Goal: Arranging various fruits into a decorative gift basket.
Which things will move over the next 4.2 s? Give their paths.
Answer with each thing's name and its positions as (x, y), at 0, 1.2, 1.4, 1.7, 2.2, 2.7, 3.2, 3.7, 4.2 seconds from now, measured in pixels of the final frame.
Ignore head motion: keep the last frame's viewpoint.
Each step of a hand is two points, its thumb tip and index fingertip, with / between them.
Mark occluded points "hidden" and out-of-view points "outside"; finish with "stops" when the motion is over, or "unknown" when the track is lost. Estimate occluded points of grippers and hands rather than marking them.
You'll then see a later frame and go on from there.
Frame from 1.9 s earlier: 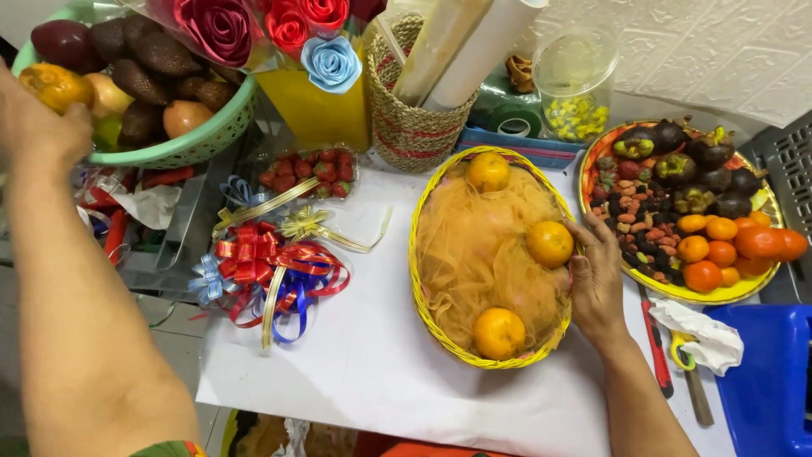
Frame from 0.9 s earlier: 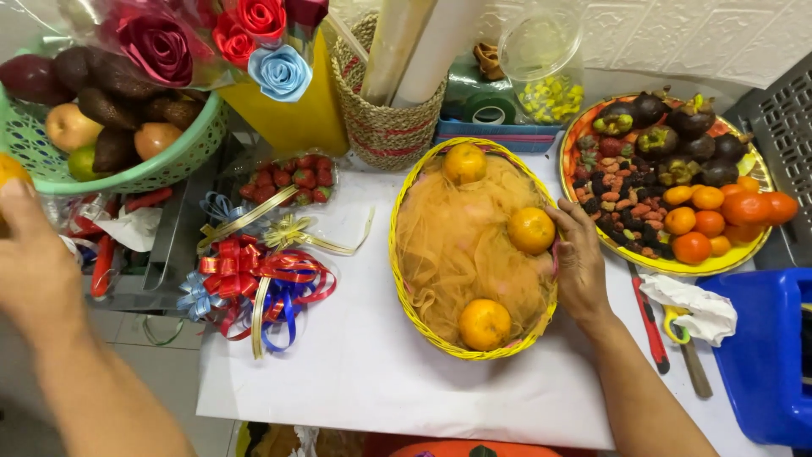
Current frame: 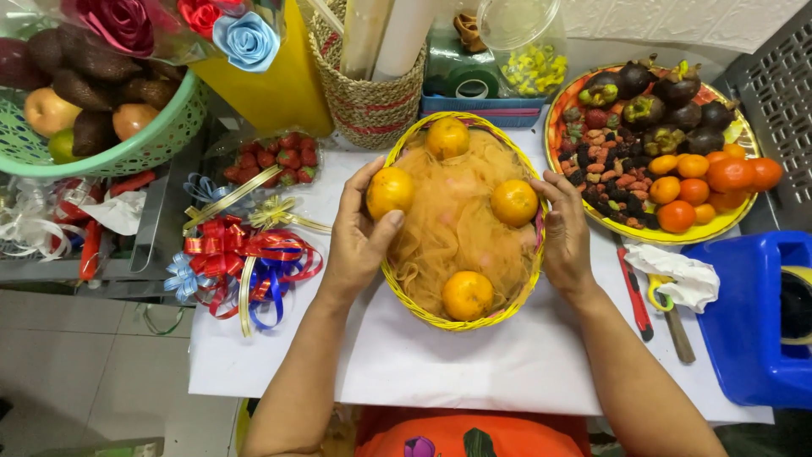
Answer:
orange mandarin: (390, 193) (405, 215) stops
left hand: (398, 212)/(376, 160) (429, 239)/(397, 196) (430, 240)/(399, 193) (426, 241)/(405, 190) (420, 237)/(406, 189) (421, 238)/(403, 190) (423, 248)/(404, 191) (418, 239)/(402, 191) (416, 243)/(405, 190)

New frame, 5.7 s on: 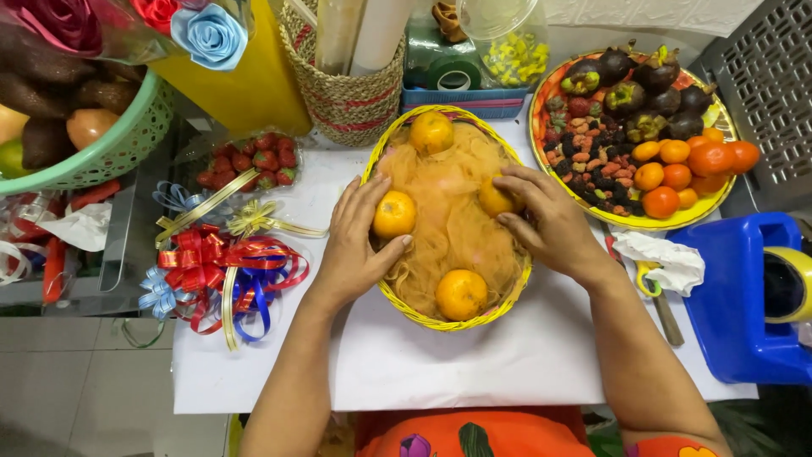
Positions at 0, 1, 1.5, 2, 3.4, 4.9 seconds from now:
left hand: (405, 239)/(390, 182) (397, 227)/(385, 176) (392, 219)/(377, 171) (398, 229)/(385, 182) (400, 234)/(381, 176) (363, 195)/(363, 161)
right hand: (498, 215)/(493, 179) (467, 252)/(460, 228) (408, 272)/(403, 237) (418, 235)/(404, 194) (433, 228)/(424, 176) (570, 189)/(515, 161)

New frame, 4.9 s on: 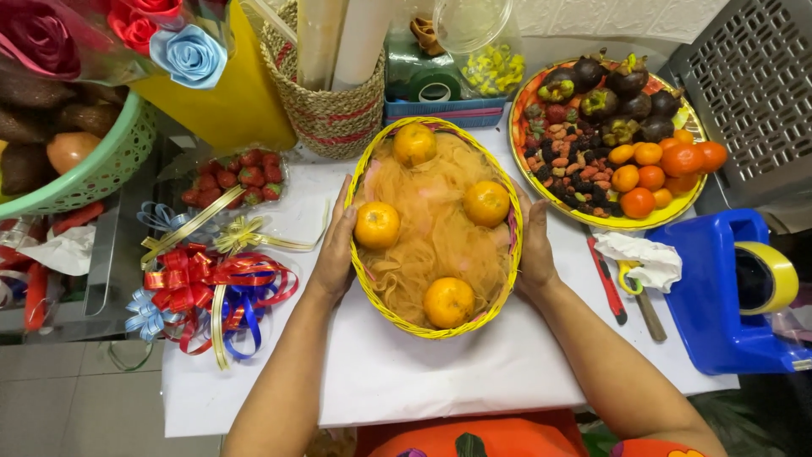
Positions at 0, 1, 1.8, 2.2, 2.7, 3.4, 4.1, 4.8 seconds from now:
brown snake fruit: (16, 128) (16, 128) (16, 128) (16, 128) (16, 128) (16, 128) (16, 128) (1, 111)
left hand: (349, 208)/(348, 175) (350, 205)/(351, 171) (348, 211)/(351, 176) (347, 214)/(352, 180) (348, 212)/(349, 176) (342, 211)/(342, 177) (96, 188)/(31, 154) (59, 76)/outside

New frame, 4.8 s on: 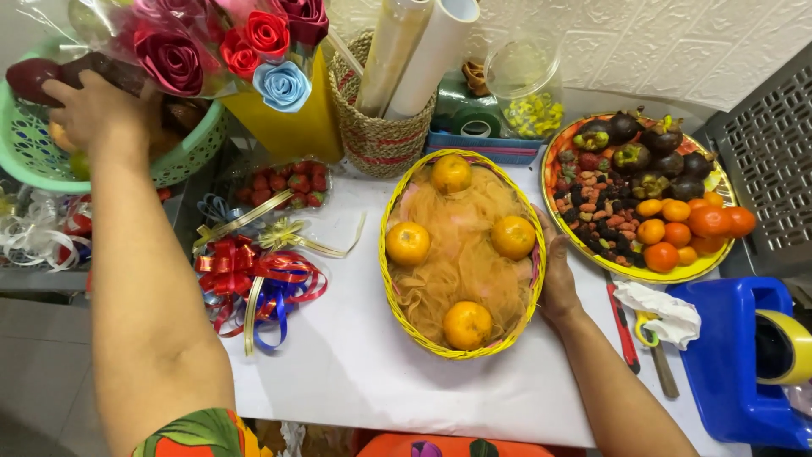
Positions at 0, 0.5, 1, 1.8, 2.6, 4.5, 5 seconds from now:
green guava: hidden (129, 109) (129, 109) (129, 109) (119, 110) (78, 124) (299, 224)
brown snake fruit: (101, 102) (55, 100) (33, 142) hidden hidden hidden (84, 154)
left hand: (154, 78)/(89, 85) (81, 105)/(37, 105) (119, 112)/(79, 111) (155, 120)/(68, 90) (152, 120)/(99, 119) (45, 135)/(43, 109) (284, 256)/(283, 196)

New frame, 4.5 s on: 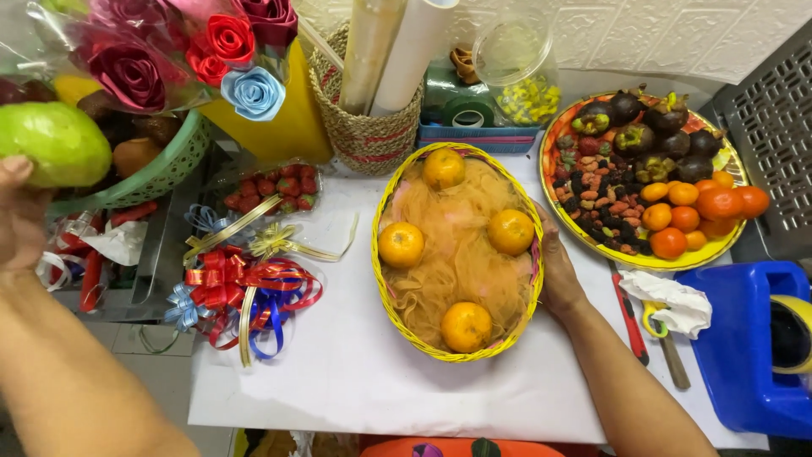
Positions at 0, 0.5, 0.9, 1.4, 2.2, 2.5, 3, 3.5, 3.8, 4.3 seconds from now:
green guava: (51, 145) (286, 236) (394, 227) (431, 216) (471, 221) (476, 221) (438, 205) (460, 231) (456, 233) (451, 239)
left hand: (16, 159)/(13, 132) (272, 270)/(268, 207) (395, 263)/(378, 190) (442, 256)/(412, 181) (463, 275)/(429, 189) (480, 274)/(458, 193) (455, 240)/(411, 168) (477, 261)/(444, 200) (436, 269)/(426, 216) (431, 268)/(429, 215)
right hand: (555, 226)/(522, 194) (571, 229)/(533, 197) (590, 239)/(562, 199) (572, 270)/(573, 202) (499, 220)/(478, 186) (530, 192)/(459, 202) (504, 225)/(507, 178) (468, 263)/(459, 195) (458, 272)/(457, 199) (452, 278)/(451, 205)

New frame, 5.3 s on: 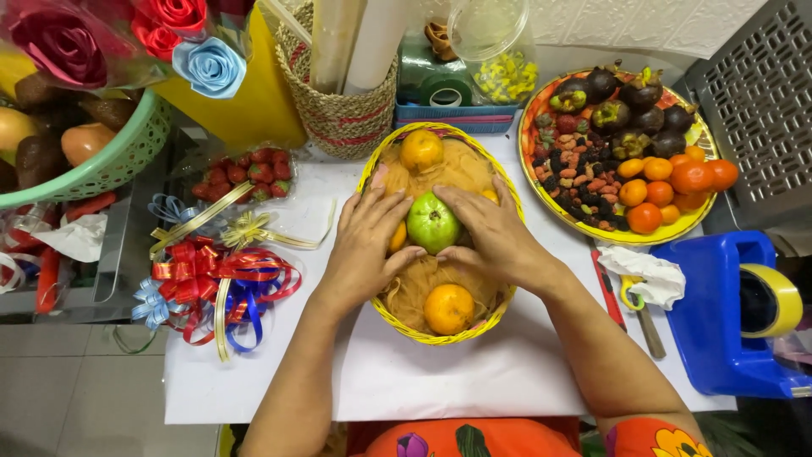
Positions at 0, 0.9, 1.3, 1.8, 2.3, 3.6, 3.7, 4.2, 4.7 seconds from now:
left hand: (426, 252)/(413, 199) (378, 186)/(388, 158) (398, 178)/(396, 161) (373, 169)/(383, 155) (337, 185)/(363, 155) (341, 175)/(374, 160) stops
right hand: (436, 260)/(436, 188) (467, 198)/(456, 173) (468, 196)/(467, 173) (486, 182)/(484, 165) (503, 171)/(501, 143) (594, 116)/(564, 75) (588, 121)/(554, 79) (597, 110)/(576, 78) (573, 121)/(602, 85)

